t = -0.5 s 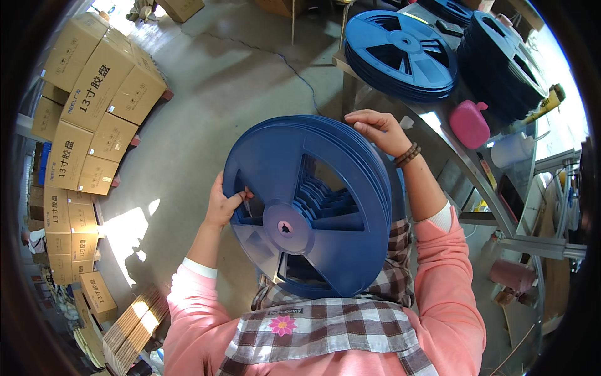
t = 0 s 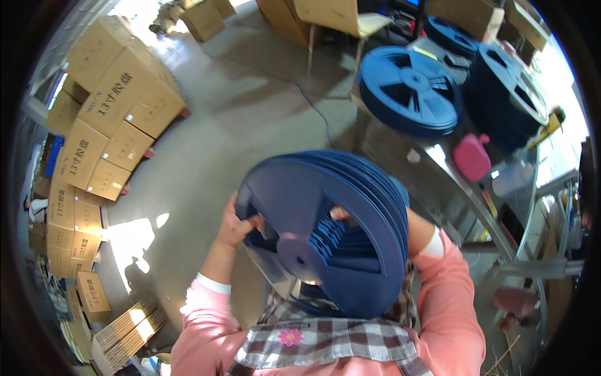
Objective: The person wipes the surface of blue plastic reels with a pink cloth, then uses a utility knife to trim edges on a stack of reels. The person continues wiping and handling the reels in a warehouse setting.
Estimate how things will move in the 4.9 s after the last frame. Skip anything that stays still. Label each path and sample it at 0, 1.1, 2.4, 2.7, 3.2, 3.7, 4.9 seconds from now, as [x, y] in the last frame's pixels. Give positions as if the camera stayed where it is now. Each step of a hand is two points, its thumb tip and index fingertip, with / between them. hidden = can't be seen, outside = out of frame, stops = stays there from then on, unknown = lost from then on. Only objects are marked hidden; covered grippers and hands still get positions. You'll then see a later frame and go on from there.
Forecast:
stack of blue plastic reels: [321, 235] [325, 217] [323, 218] [324, 217] [325, 217] [330, 217] [330, 198]
translucent squeeze bottle: [512, 178] [516, 180] [446, 204] [451, 219] [447, 216] [513, 180] hidden
pink cloth: [471, 157] [471, 157] [471, 157] [471, 157] [471, 157] [471, 157] [496, 170]
left hand: [257, 219]/[255, 198] [269, 231]/[265, 225] [268, 229]/[265, 229] [268, 229]/[266, 228] [269, 230]/[266, 227] [273, 231]/[269, 230] [285, 213]/[283, 225]
right hand: [343, 205]/[333, 201] [498, 173]/[521, 188] [431, 207]/[449, 198] [436, 218]/[453, 211] [432, 218]/[453, 207] [501, 169]/[519, 183] [514, 190]/[500, 168]

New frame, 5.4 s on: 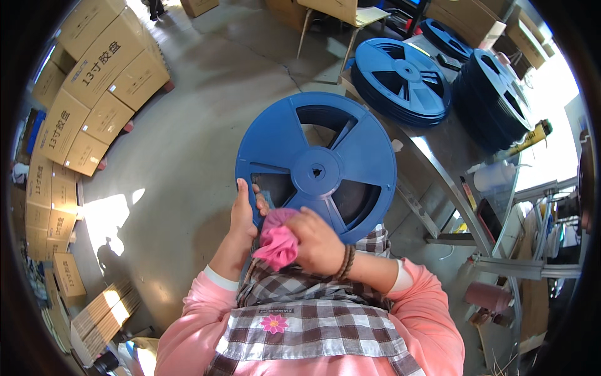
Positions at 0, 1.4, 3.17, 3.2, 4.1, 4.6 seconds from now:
pink cloth: [278, 239] [387, 184] [323, 83] [338, 75] [304, 185] [301, 240]
left hand: [239, 178]/[256, 188] [241, 181]/[259, 191] [221, 195]/[260, 193] [221, 194]/[260, 192] [222, 190]/[259, 192] [257, 179]/[260, 194]
right hand: [298, 243]/[295, 231] [379, 198]/[374, 191] [307, 118]/[304, 116] [322, 103]/[318, 100] [318, 191]/[310, 181] [311, 252]/[306, 236]

